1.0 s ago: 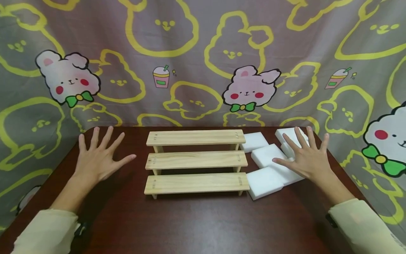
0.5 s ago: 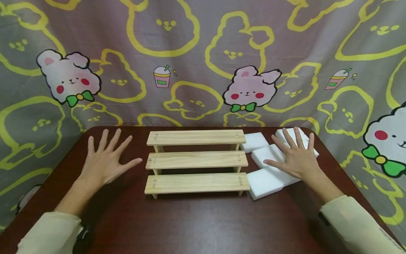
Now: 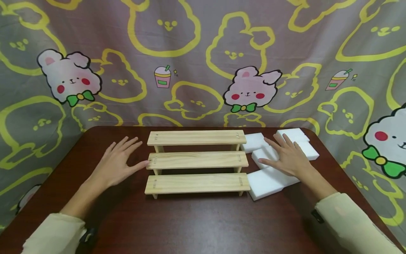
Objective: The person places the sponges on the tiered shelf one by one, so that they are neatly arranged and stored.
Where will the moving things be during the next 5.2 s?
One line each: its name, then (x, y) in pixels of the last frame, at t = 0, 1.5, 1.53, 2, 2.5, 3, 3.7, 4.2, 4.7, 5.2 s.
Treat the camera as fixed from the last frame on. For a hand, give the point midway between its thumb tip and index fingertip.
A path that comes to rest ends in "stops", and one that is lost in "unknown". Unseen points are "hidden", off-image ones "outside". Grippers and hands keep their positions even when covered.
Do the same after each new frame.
white rectangular sponge: (254, 142) (254, 142) (254, 143) (251, 139) (251, 139) (253, 132) (252, 125) (254, 120) (240, 121) (225, 126)
left hand: (144, 152) (154, 159) stops
right hand: (263, 150) (257, 140) (257, 140) (255, 138) (257, 138) (259, 134) (261, 128) (263, 123) (251, 123) (236, 128)

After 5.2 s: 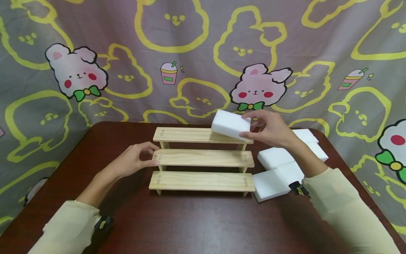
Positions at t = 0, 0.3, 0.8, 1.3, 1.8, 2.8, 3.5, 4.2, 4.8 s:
white rectangular sponge: (231, 125) (222, 127) (214, 130) (207, 132) (197, 131) (184, 128) stops
right hand: (243, 128) (233, 129) (226, 131) (218, 134) (208, 131) (192, 128) (192, 129) (193, 127) (220, 121)

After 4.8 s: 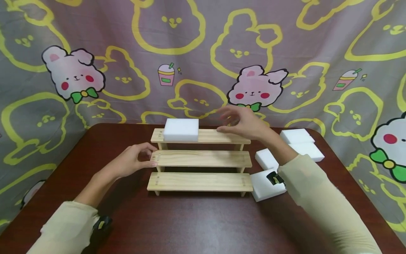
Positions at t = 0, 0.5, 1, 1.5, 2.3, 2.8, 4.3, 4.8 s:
white rectangular sponge: (270, 158) (270, 158) (270, 158) (270, 158) (264, 147) (263, 147) (248, 120) (237, 123)
right hand: (218, 122) (246, 124) (261, 138) (276, 151) (273, 153) (271, 151) (263, 124) (252, 126)

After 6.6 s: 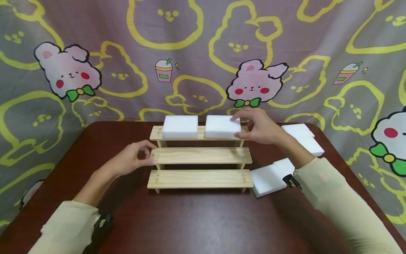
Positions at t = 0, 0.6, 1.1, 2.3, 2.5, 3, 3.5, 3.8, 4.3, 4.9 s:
white rectangular sponge: (268, 181) (268, 181) (268, 181) (268, 181) (268, 181) (266, 177) (265, 163) (265, 161) (266, 158) (270, 147)
white rectangular sponge: (287, 168) (287, 168) (287, 168) (287, 168) (287, 168) (287, 168) (294, 171) stops
right hand: (234, 129) (231, 130) (232, 129) (266, 155) (265, 165) (266, 170) (267, 158) (265, 161) (268, 161) (275, 150)

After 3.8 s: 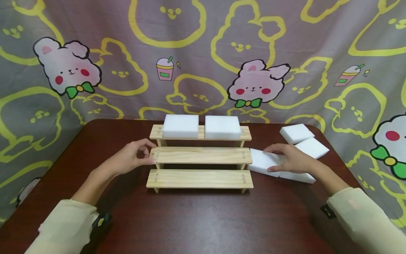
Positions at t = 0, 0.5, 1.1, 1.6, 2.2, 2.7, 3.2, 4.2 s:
white rectangular sponge: (266, 162) (267, 159) (271, 148) (274, 145) (280, 144) (271, 155) (257, 162) (235, 164)
right hand: (265, 162) (269, 161) (276, 151) (280, 148) (286, 148) (278, 158) (262, 163) (240, 165)

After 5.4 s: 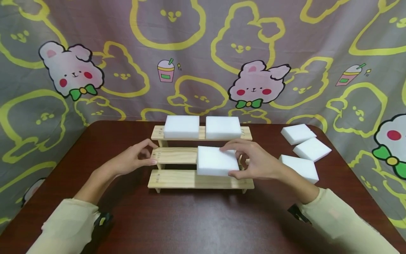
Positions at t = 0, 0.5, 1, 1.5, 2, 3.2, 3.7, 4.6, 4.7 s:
white rectangular sponge: (218, 162) (210, 162) (201, 160) (193, 158) (187, 158) (184, 157) (182, 156) (179, 153) (179, 153)
right hand: (225, 163) (217, 164) (211, 161) (203, 160) (197, 161) (195, 161) (194, 160) (191, 157) (191, 157)

